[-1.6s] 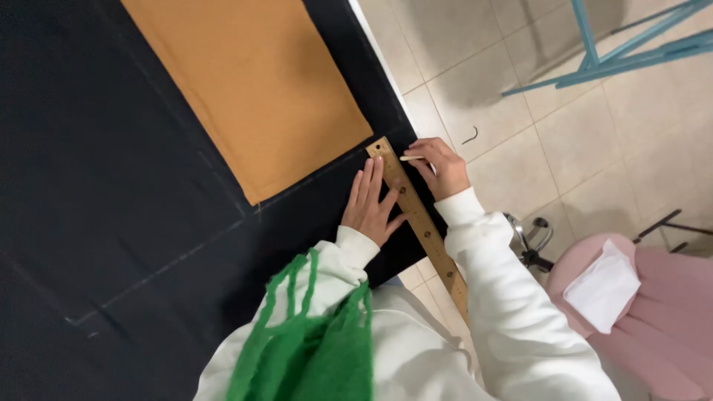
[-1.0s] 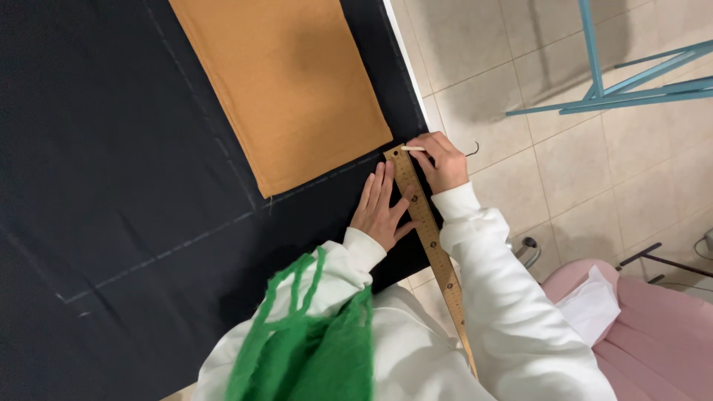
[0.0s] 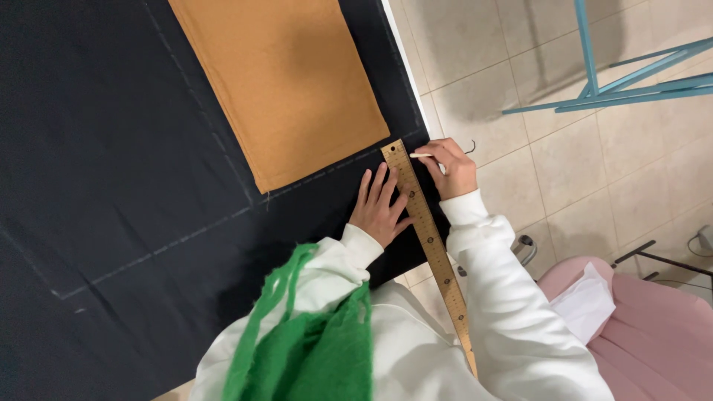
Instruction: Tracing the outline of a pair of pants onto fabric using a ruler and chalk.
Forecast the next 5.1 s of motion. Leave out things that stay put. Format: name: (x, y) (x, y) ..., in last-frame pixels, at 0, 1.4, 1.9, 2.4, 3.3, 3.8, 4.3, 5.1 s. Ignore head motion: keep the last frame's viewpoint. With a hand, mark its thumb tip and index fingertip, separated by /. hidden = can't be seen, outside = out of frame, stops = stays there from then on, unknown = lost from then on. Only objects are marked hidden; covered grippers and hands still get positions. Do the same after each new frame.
long wooden ruler: (433, 248) (435, 250) (437, 259) (437, 265) (470, 292) (312, 265) (271, 243) (273, 246)
pale tailor's chalk: (421, 155) (417, 154) (421, 148) (473, 207) (547, 291) (321, 218) (298, 195) (358, 190)
left hand: (412, 219)/(406, 187) (412, 219)/(406, 189) (412, 221)/(405, 188) (409, 221)/(404, 185) (441, 283)/(460, 270) (206, 317)/(184, 298) (164, 308)/(117, 296) (110, 335)/(58, 335)
right hand: (424, 159)/(421, 149) (421, 156)/(418, 148) (434, 155)/(424, 145) (501, 264)/(488, 264) (544, 294)/(554, 288) (322, 220)/(328, 213) (298, 199)/(301, 190) (347, 232)/(333, 196)

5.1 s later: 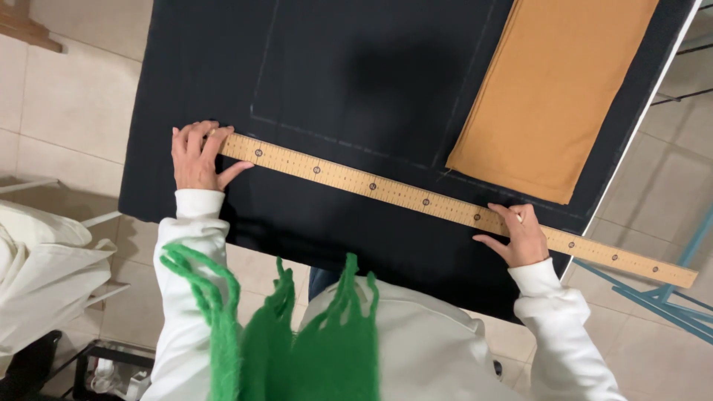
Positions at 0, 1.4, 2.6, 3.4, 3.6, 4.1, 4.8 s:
long wooden ruler: (428, 203) (439, 209) (266, 153) (414, 189) (439, 197) (430, 199) (448, 202)
pale tailor's chalk: (520, 217) hidden (245, 126) (400, 168) (463, 187) (639, 247) (636, 261)
left hand: (252, 163)/(227, 131) (256, 166)/(223, 129) (269, 160)/(205, 125) (285, 158)/(225, 120) (285, 158)/(229, 121) (401, 219)/(406, 191) (399, 220)/(411, 193)
right hand: (477, 240)/(493, 205) (612, 258)/(594, 259) (240, 129)/(236, 119) (401, 173)/(400, 167) (466, 190)/(465, 183) (637, 244)/(648, 246) (636, 261)/(641, 263)

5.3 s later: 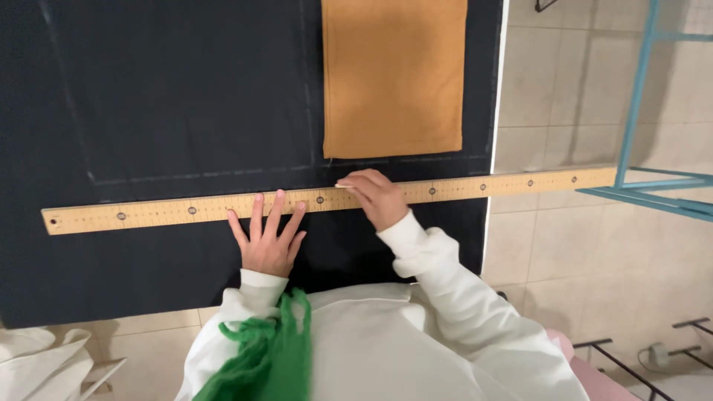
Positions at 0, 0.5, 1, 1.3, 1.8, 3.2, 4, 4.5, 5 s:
long wooden ruler: (334, 199) (348, 197) (351, 198) (350, 204) (353, 212) (166, 377) outside outside (73, 198)
pale tailor's chalk: (344, 186) (444, 177) (461, 177) (514, 175) (452, 182) hidden hidden hidden hidden
left hand: (302, 231)/(301, 203) (300, 229)/(303, 202) (300, 230)/(303, 204) (300, 231)/(303, 204) (329, 249)/(336, 226) (149, 348)/(150, 329) outside (76, 392)/(78, 390) (59, 250)/(17, 212)
right hand: (348, 189)/(342, 182) (463, 184)/(448, 172) (472, 183)/(463, 171) (519, 182)/(511, 175) (459, 181)/(452, 178) (281, 379)/(294, 355) outside outside (147, 351)/(172, 351)

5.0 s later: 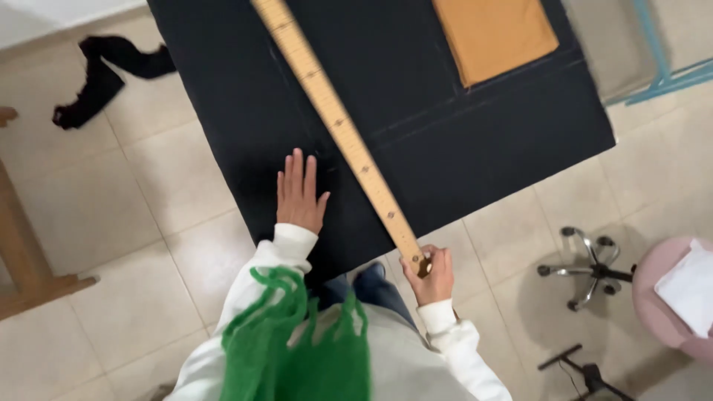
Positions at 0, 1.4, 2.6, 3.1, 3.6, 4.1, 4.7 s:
long wooden ruler: (345, 136) (376, 107) (376, 107) (392, 121) (467, 185) (438, 199) (413, 182)
left hand: (328, 195)/(311, 161) (322, 246)/(321, 219) (323, 242)/(322, 216) (359, 230)/(372, 215) (416, 210)/(395, 186) (398, 217)/(373, 211) (463, 175)/(470, 177)
right hand: (403, 263)/(424, 253) (319, 141)/(320, 139) (456, 198)/(453, 191) (428, 267)/(453, 248) (548, 248)/(557, 225) (570, 184)/(563, 162) (529, 136)/(526, 112)

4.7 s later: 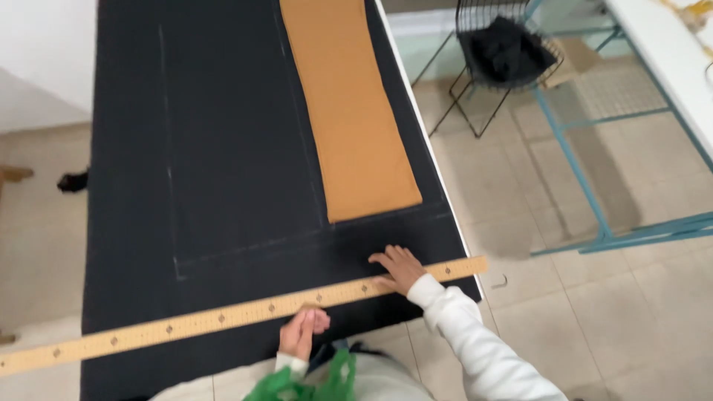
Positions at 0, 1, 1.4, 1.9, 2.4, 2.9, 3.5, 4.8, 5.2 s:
long wooden ruler: (247, 314) (391, 286) (391, 286) (391, 286) (391, 286) hidden hidden hidden hidden
tan pants: (351, 106) (351, 106) (351, 106) (351, 106) (351, 106) (351, 106) (332, 49) (335, 65) (333, 53)
left hand: (309, 316)/(321, 319) (555, 271)/(556, 270) (549, 208)/(551, 200) (494, 115)/(492, 108) (433, 106)/(422, 100) (361, 133)/(347, 133) (328, 147)/(327, 148) (445, 126)/(441, 127) (377, 31)/(366, 35)
right hand: (372, 290)/(373, 266) (605, 285)/(599, 279) (563, 215)/(562, 213) (527, 131)/(524, 131) (472, 56)/(472, 60) outside/(382, 1) outside outside outside

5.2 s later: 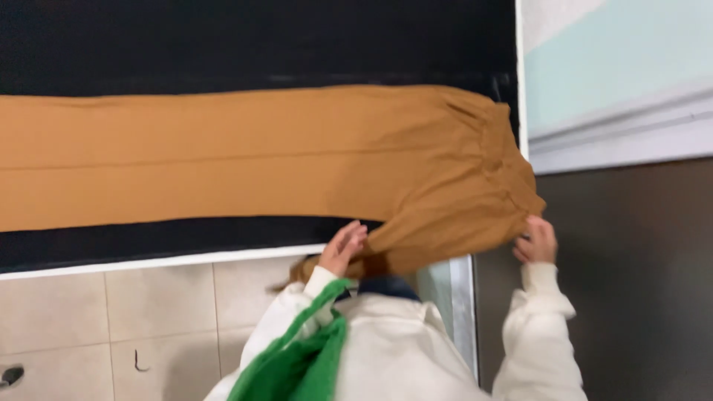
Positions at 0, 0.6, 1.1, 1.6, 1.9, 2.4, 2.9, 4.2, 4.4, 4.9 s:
tan pants: (290, 158) (306, 156) (290, 161) (287, 164) (293, 165) (295, 162) (297, 162) (316, 175) (279, 167) (239, 164)
left hand: (355, 239)/(358, 223) (392, 243)/(382, 226) (392, 234)/(395, 233) (393, 235)/(395, 235) (396, 235)/(399, 232) (407, 228)/(399, 230) (404, 227)/(398, 229) (312, 242)/(300, 247) (329, 200)/(314, 195) (328, 199)/(318, 191)
right hand: (524, 237)/(532, 226) (554, 186)/(556, 182) (499, 174)/(503, 166) (491, 173)/(505, 162) (512, 158)/(515, 154) (510, 157)/(515, 151) (502, 173)/(523, 155) (571, 102)/(565, 82) (502, 135)/(530, 117) (345, 186)/(348, 172)

